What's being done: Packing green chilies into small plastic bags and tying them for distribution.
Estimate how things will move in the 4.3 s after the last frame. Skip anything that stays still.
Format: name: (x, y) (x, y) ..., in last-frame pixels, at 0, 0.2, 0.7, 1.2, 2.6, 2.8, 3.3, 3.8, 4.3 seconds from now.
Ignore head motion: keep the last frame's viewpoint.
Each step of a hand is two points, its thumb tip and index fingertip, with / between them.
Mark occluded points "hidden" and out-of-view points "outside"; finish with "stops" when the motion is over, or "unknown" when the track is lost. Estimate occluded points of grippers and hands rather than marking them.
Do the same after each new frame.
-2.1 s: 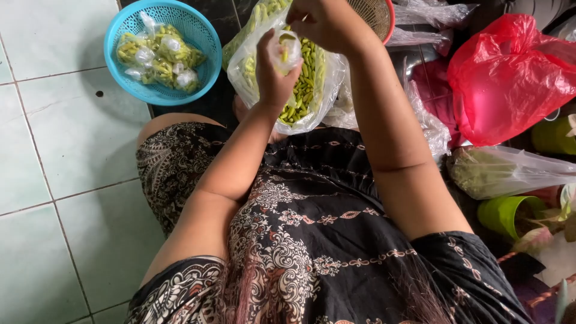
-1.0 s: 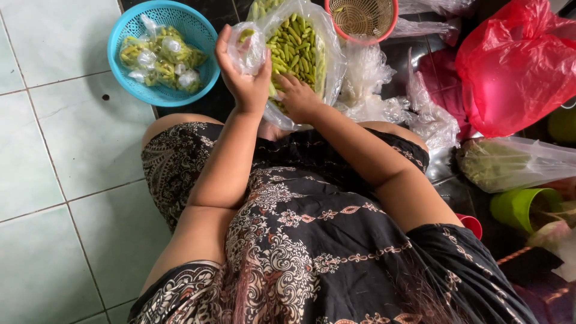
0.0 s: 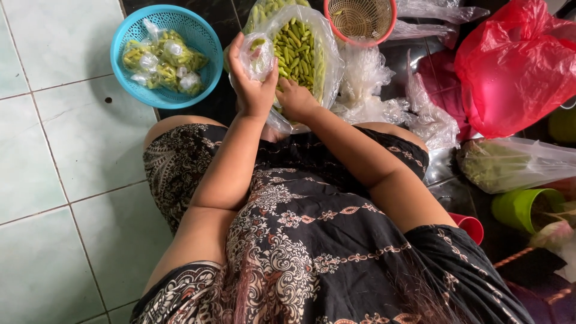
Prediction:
small clear plastic bag of green chilies: (257, 57) (260, 58) (278, 62) (279, 69) (286, 80) (285, 78) (283, 79) (274, 74) (268, 78)
handful of green chilies: hidden (285, 92) (308, 60) (305, 61) (308, 42) (299, 56) hidden hidden hidden
left hand: (274, 58)/(238, 37) (276, 60)/(241, 39) (295, 68)/(264, 38) (284, 71)/(269, 52) (277, 54)/(277, 48) (276, 53)/(276, 49) (276, 56)/(274, 53) (252, 48)/(254, 47) (247, 51)/(261, 50)
right hand: (288, 104)/(277, 90) (286, 96)/(273, 81) (301, 55)/(305, 48) (310, 38)/(301, 45) (314, 20)/(311, 19) (315, 23)/(308, 24) (320, 14)/(308, 19) (299, 62)/(295, 63) (291, 112)/(280, 94)

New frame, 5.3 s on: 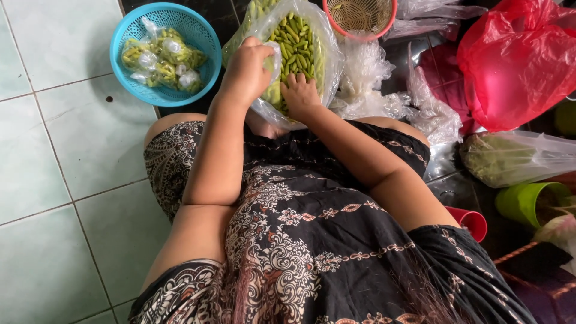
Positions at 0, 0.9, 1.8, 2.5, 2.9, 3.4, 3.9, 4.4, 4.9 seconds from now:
small clear plastic bag of green chilies: (272, 72) (266, 68) (271, 72) (284, 77) (283, 77) (281, 76) (279, 65) stops
handful of green chilies: hidden hidden (298, 62) (312, 34) (290, 49) hidden hidden hidden hidden
left hand: (260, 68)/(272, 50) (253, 50)/(264, 48) (257, 55)/(268, 45) (280, 58)/(287, 39) (275, 57)/(281, 38) (273, 54)/(276, 35) (262, 46)/(272, 30) (248, 39)/(257, 30) (252, 48)/(272, 42)
right hand: (291, 105)/(284, 86) (292, 109)/(284, 86) (303, 40)/(294, 47) (326, 10)/(316, 16) (324, 13)/(310, 19) (297, 30)/(294, 28) (295, 36)/(295, 21) (301, 37)/(298, 33) (305, 99)/(304, 100)

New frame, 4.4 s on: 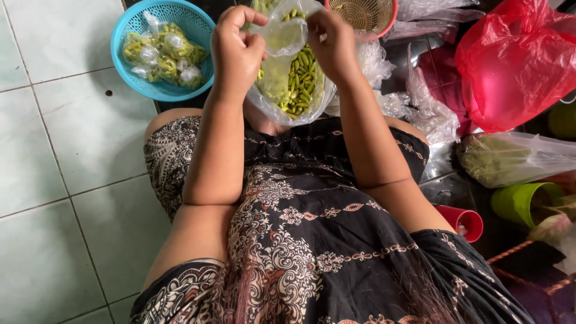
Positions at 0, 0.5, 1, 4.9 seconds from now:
small clear plastic bag of green chilies: (279, 59) (283, 58) (282, 59) (306, 93)
left hand: (253, 36)/(262, 27) (256, 45)/(277, 39) (264, 41)/(279, 25) (304, 98)/(306, 102)
right hand: (306, 35)/(302, 31) (306, 97)/(305, 99) (299, 98)/(285, 98) unknown

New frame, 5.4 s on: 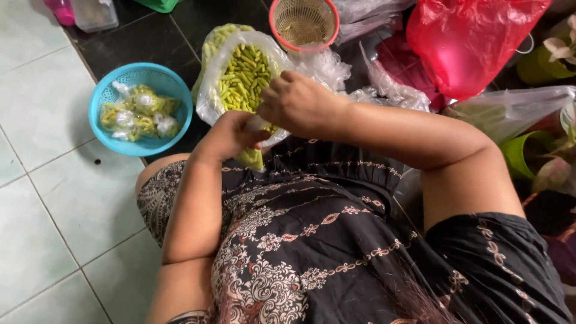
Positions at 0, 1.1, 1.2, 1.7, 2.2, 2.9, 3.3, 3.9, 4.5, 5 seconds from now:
small clear plastic bag of green chilies: (254, 144) (298, 149) (304, 122) (244, 101) (253, 118) (268, 126) (261, 122) (272, 125) (267, 119) (260, 130)
left hand: (276, 138)/(264, 142) (287, 132)/(287, 133) (281, 96)/(281, 104) (230, 79)/(232, 83) (248, 96)/(250, 100) (265, 126)/(269, 111) (269, 126)/(267, 114) (286, 147)/(269, 127) (291, 145)/(271, 113) (277, 158)/(267, 114)
right hand: (266, 110)/(275, 111) (328, 34)/(323, 33) (295, 57)/(287, 58) (238, 116)/(238, 129) (261, 99)/(264, 112) (266, 104)/(269, 102) (260, 94)/(262, 81) (271, 110)/(272, 104) (275, 102)/(270, 96) (266, 102)/(266, 98)

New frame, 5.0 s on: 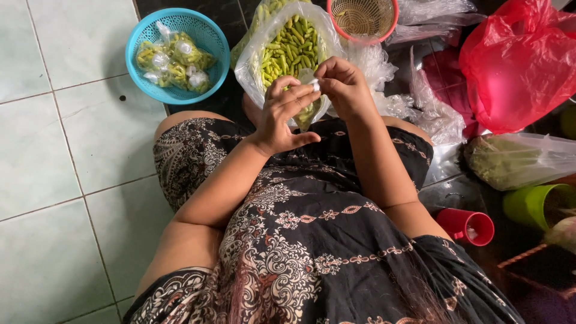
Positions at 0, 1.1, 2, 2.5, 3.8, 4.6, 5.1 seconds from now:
small clear plastic bag of green chilies: (305, 108) (301, 112) (175, 62) (178, 84) stops
empty small clear plastic bag: hidden hidden hidden hidden hidden (394, 40) (342, 90)
left hand: (319, 139)/(319, 93) (315, 127)/(313, 94) (187, 57)/(176, 50) (175, 87)/(170, 85) (173, 84)/(170, 84) (173, 86)/(170, 85) (249, 91)/(245, 77)
right hand: (318, 82)/(319, 77) (299, 118)/(305, 84) (334, 98)/(351, 73) (433, 64)/(435, 59) (377, 83)/(381, 76) (407, 48)/(404, 50) (381, 65)/(374, 57)

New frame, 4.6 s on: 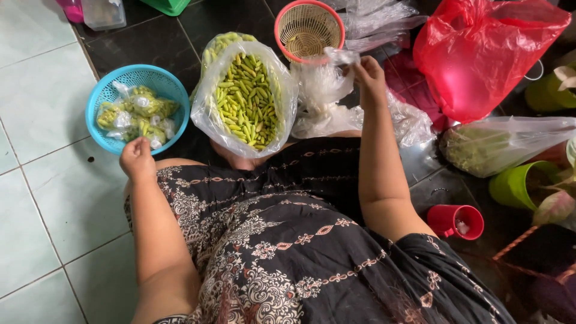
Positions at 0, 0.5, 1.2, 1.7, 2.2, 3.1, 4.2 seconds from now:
empty small clear plastic bag: (340, 59) (299, 114) (246, 100) (244, 116) (248, 115) (248, 121) (252, 132)
left hand: (144, 138)/(142, 137) (211, 131)/(204, 119) (212, 119)/(209, 123) (245, 132)/(235, 139) (254, 142)/(245, 150) (241, 134)/(240, 135) (242, 134)/(238, 135)
right hand: (353, 64)/(352, 67) (328, 86)/(321, 80) (314, 83)/(308, 84) (261, 139)/(270, 106) (256, 137)/(262, 133) (254, 140)/(252, 130) (254, 139)/(256, 127)

